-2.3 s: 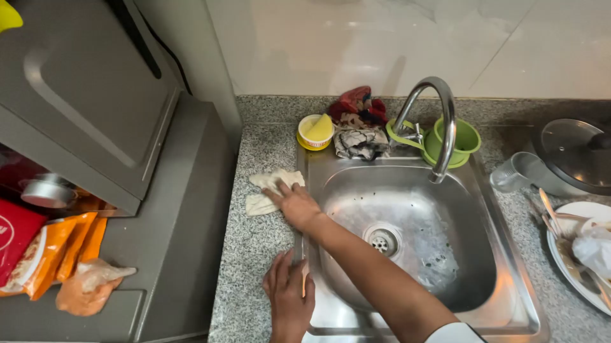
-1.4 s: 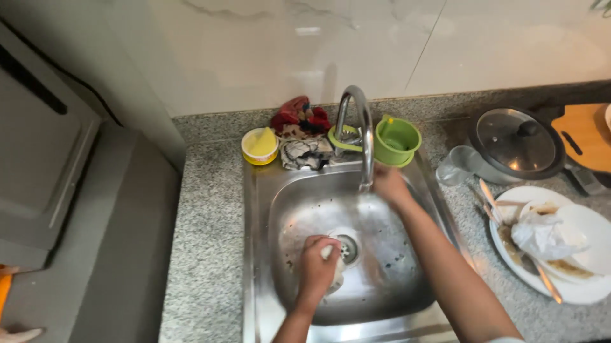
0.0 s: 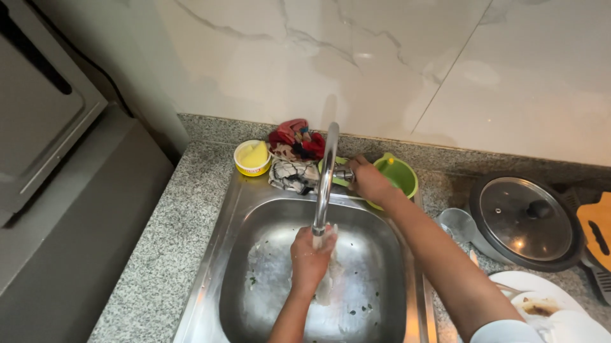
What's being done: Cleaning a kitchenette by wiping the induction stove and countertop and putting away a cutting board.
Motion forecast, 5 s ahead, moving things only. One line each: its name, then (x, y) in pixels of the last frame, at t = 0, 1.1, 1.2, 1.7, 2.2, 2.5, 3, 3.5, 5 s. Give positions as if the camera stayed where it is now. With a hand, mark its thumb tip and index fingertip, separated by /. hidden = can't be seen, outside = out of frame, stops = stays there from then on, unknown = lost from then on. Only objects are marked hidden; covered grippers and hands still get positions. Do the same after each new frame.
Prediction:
off-white cleaning cloth: (325, 259) (315, 249) (315, 251) (322, 260) (332, 263) (335, 255) (326, 288) hidden outside
stack of dirty white dishes with cutlery: (539, 310) (539, 310) (539, 310) (539, 310) (539, 310) (539, 310) (539, 310) (539, 310) (568, 338)
chrome faucet handle: (349, 173) (353, 172) (361, 164) stops
left hand: (334, 238)/(330, 230) (317, 254)/(320, 248) (319, 252)/(319, 245) (316, 242)/(309, 231) (342, 267)/(342, 247) (321, 241)/(324, 232) (352, 267)/(355, 271) (349, 290)/(350, 293) (466, 299)/(463, 291)
right hand: (355, 188)/(347, 166) (355, 178)/(353, 164) (352, 183)/(350, 163) (332, 260)/(321, 255) (342, 247)/(329, 254) (331, 249)/(335, 252) (311, 302)/(318, 311) (298, 329)/(300, 323) outside

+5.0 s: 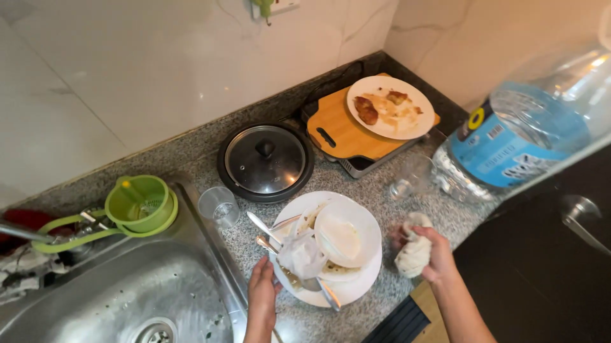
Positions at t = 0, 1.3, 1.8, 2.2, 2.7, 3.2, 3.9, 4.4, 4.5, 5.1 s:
off-white cleaning cloth: (413, 252) (307, 278) (199, 322) (194, 321) (200, 315) (201, 308) (351, 242) (407, 197) (409, 195) (408, 217)
stack of dirty white dishes with cutlery: (325, 248) (228, 303) outside outside outside (145, 342) outside stops
clear glass mug with handle: (411, 178) (411, 178) (411, 178) (411, 178) (411, 178) (411, 178) (411, 178) (411, 178) (394, 170) (376, 193)
left hand: (268, 267)/(270, 257) (150, 336)/(151, 323) outside outside outside outside (301, 249)/(302, 239) (348, 206)/(341, 189) (331, 196)/(302, 183) (249, 207)/(207, 216)
right hand: (414, 230)/(402, 223) (302, 258)/(296, 260) (187, 305)/(190, 303) (183, 305)/(193, 298) (192, 300)/(204, 294) (189, 308)/(203, 290) (348, 226)/(348, 214) (409, 185)/(425, 163) (412, 181)/(421, 167) (398, 199)/(404, 197)

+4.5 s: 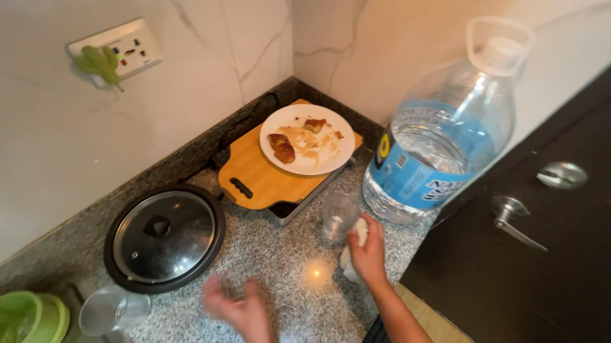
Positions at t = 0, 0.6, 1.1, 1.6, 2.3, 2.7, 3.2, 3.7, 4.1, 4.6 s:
off-white cleaning cloth: (352, 252) (351, 283) (305, 338) outside outside outside outside outside outside outside
clear glass mug with handle: (339, 215) (319, 250) (264, 300) outside outside outside outside outside outside outside
clear plastic cup: (112, 311) (112, 311) (146, 291) outside outside outside outside outside outside outside
left hand: (253, 283)/(215, 275) (166, 307)/(107, 338) (177, 285)/(117, 303) outside outside outside outside outside outside (178, 332)/(158, 321)
right hand: (352, 235)/(360, 215) (338, 263)/(345, 258) (284, 325)/(289, 312) outside outside outside outside outside outside (193, 333)/(195, 296)

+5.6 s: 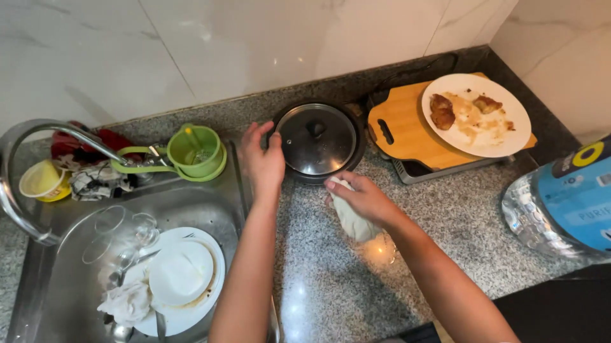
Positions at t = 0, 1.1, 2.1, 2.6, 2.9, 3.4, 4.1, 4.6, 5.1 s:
off-white cleaning cloth: (352, 214) (340, 182) (348, 157) (346, 190) (270, 225) (171, 251) (213, 295) (231, 291) (215, 301)
black-rimmed cooking pot: (317, 145) (316, 146) (321, 174) (292, 197) (219, 241) (74, 287) outside outside outside
glass pot lid with black knob: (316, 138) (317, 138) (323, 143) (288, 202) (213, 244) (71, 286) outside outside outside
left hand: (277, 133)/(272, 126) (293, 165)/(268, 149) (272, 185)/(290, 185) (249, 224)/(256, 225) (184, 278)/(193, 269) (26, 341)/(53, 333) outside outside outside
right hand: (323, 187)/(321, 188) (320, 154)/(324, 158) (330, 136)/(326, 126) (281, 202)/(278, 183) (205, 249)/(199, 228) (171, 210)/(162, 210) (212, 276)/(195, 277) (233, 274)/(219, 274) (215, 284)/(208, 278)

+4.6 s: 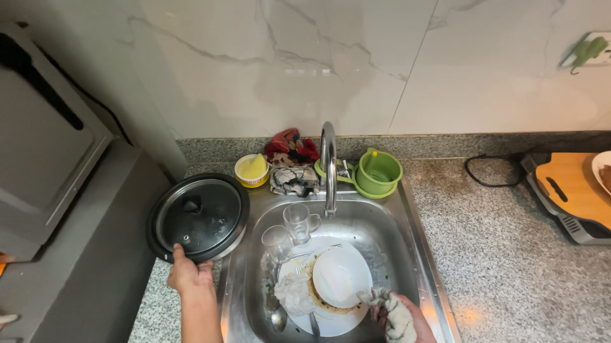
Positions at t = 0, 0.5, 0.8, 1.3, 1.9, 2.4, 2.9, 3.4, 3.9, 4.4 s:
off-white cleaning cloth: (391, 313) (386, 317) (375, 312) (365, 304) (361, 305) (359, 305) (344, 297) (324, 290) (338, 288) (361, 290)
left hand: (174, 245)/(182, 249) (198, 264)/(197, 261) (294, 280)/(283, 262) (353, 295)/(352, 285) (348, 303)/(347, 291) (351, 306)/(348, 296) (352, 303)/(335, 284) (292, 286)/(312, 270) (347, 287)/(349, 267) (355, 297)/(347, 279)
right hand: (394, 296)/(378, 293) (388, 299)/(377, 292) (384, 305)/(370, 290) (377, 292)/(365, 283) (376, 293)/(364, 289) (373, 294)/(359, 290) (376, 284)/(361, 284) (379, 305)/(372, 284) (355, 316)/(354, 276) (391, 277)/(381, 266)

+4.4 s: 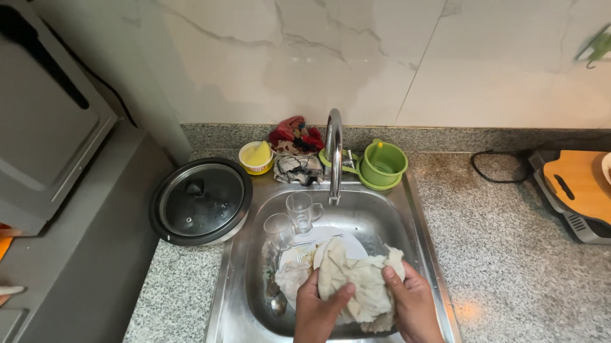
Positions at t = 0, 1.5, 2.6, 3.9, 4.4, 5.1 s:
off-white cleaning cloth: (358, 284) (349, 292) (346, 293) (396, 272) (524, 227) (513, 290)
left hand: (352, 290)/(345, 272) (341, 279)/(338, 270) (346, 282)/(341, 273) (352, 259)/(348, 258) (483, 199)/(480, 200) (484, 267)/(472, 253)
right hand: (389, 272)/(380, 261) (373, 266)/(368, 258) (360, 278)/(352, 274) (439, 271)/(440, 269) (590, 206)/(591, 206) (570, 283)/(558, 266)

